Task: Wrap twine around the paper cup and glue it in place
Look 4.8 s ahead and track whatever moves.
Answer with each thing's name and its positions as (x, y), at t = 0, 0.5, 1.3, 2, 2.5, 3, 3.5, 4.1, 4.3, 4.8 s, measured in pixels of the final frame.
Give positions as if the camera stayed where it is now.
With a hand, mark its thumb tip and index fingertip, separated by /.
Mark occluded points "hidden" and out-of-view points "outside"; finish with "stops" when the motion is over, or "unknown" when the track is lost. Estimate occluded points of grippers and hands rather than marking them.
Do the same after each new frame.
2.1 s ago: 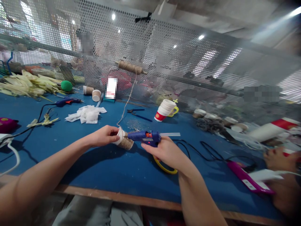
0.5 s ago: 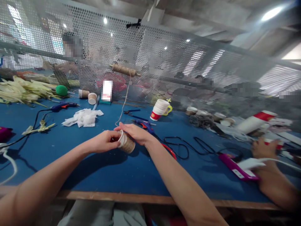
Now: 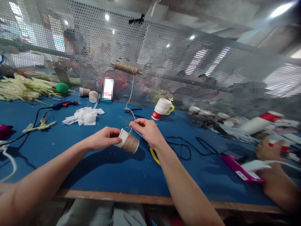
twine-wrapped paper cup: (128, 142) (130, 142) (130, 140) (127, 131) (123, 136) (123, 134) (125, 139) (124, 146) (123, 147) (120, 140)
blue hot glue gun: (148, 124) (148, 124) (148, 124) (148, 124) (147, 123) (146, 123) (151, 118) (136, 122) (135, 122) (149, 122)
left hand: (122, 141)/(126, 141) (123, 143)/(126, 143) (123, 143)/(126, 145) (121, 135)/(122, 138) (122, 131)/(123, 133) (121, 133)/(123, 133) (123, 134)/(121, 138) (126, 136)/(122, 143) (126, 136)/(122, 143) (122, 131)/(119, 138)
right hand: (130, 123)/(130, 125) (128, 125)/(130, 130) (127, 127)/(129, 132) (133, 123)/(130, 125) (133, 124)/(133, 127) (147, 128)/(148, 128) (142, 123)/(141, 125) (130, 129)/(125, 128) (129, 130)/(125, 129) (141, 129)/(139, 132)

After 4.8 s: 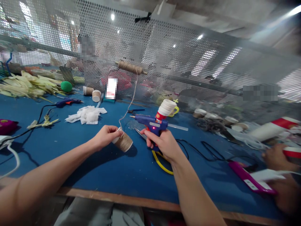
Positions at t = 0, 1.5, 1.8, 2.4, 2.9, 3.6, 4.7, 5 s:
blue hot glue gun: (152, 124) (143, 135) (143, 136) (142, 137) (143, 136) (145, 133) stops
right hand: (144, 130)/(142, 133) (138, 142)/(144, 149) (139, 143)/(139, 148) (139, 143)/(139, 148) (139, 143)/(139, 147) (139, 140)/(148, 149) stops

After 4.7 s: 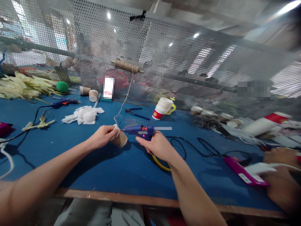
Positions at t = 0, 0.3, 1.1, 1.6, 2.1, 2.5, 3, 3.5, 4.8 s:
twine-wrapped paper cup: (119, 138) (119, 138) (120, 137) (120, 137) (122, 140) (124, 141) (125, 143) (126, 142) (120, 134)
blue hot glue gun: (142, 131) (143, 131) (152, 119) (149, 119) (146, 123) stops
strand of jute twine: (125, 101) (125, 101) (125, 101) (123, 101) (124, 102) (127, 104) (128, 107) (126, 103) (122, 101)
right hand: (137, 138)/(145, 147) (137, 139)/(144, 146) (147, 123)/(148, 125) (145, 120)/(147, 125) (120, 119)/(118, 124) (127, 123)/(128, 125) (128, 124)/(130, 128) (126, 127)/(127, 130) (122, 136)/(123, 128)

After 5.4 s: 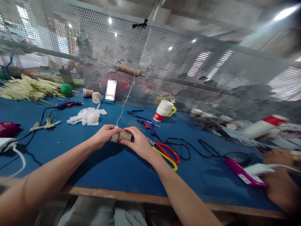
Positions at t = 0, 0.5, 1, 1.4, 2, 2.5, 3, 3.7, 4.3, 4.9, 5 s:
blue hot glue gun: (149, 125) (148, 125) (151, 120) (143, 128) (139, 133) (139, 134) (138, 134) (140, 133) stops
left hand: (122, 129)/(119, 133) (121, 130)/(120, 134) (121, 137)/(123, 134) (119, 134)/(123, 134) stops
right hand: (123, 139)/(124, 130) (149, 130)/(151, 130) (146, 126)/(146, 128) (139, 135)/(142, 140) (138, 138)/(141, 143) (138, 138)/(142, 144) (139, 140)/(142, 145) (139, 138)/(144, 143) stops

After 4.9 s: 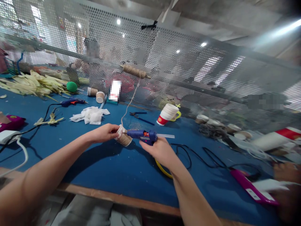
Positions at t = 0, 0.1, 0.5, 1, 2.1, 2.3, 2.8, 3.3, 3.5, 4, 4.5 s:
twine-wrapped paper cup: (124, 137) (124, 137) (123, 137) (124, 137) (124, 137) (124, 137) (125, 137) (128, 139) (130, 142) stops
blue hot glue gun: (144, 136) (145, 134) (144, 137) (144, 136) (154, 126) (156, 123) (153, 129) stops
left hand: (120, 136)/(125, 135) (120, 136)/(125, 136) (120, 135)/(125, 134) (121, 136)/(125, 135) (121, 136)/(124, 136) (121, 137)/(123, 136) (120, 138)/(124, 139) (123, 139)/(125, 139) (125, 142)/(127, 142) (126, 143)/(128, 144) (126, 143)/(127, 145)
right hand: (142, 140)/(147, 146) (142, 139)/(147, 145) (142, 142)/(143, 146) (142, 141)/(145, 145) (148, 130)/(150, 133) (152, 124)/(154, 130) unknown

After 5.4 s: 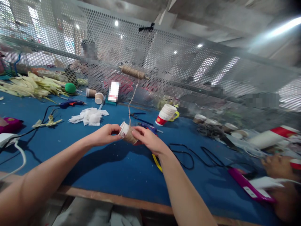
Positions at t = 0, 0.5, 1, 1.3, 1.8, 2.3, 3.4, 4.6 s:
twine-wrapped paper cup: (128, 133) (126, 134) (128, 146) (128, 150) (131, 163) (131, 166) (126, 139) (125, 139)
blue hot glue gun: (151, 129) (151, 129) (151, 129) (151, 129) (151, 129) (151, 129) (151, 131) (145, 141)
strand of jute twine: (130, 103) (131, 104) (132, 105) (132, 107) (135, 112) (132, 108) (130, 106) (130, 107)
left hand: (124, 137)/(125, 137) (124, 136)/(125, 135) (129, 138)/(121, 145) (129, 143)/(125, 148) (131, 154)/(127, 159) (132, 155)/(128, 159) (124, 139)/(125, 140) (121, 141)/(128, 138)
right hand: (132, 131)/(129, 129) (126, 138)/(126, 130) (124, 132)/(123, 132) (127, 125)/(125, 126) (135, 105)/(133, 103) (126, 139)/(122, 137) (145, 138)/(145, 140) (144, 147)/(146, 151)

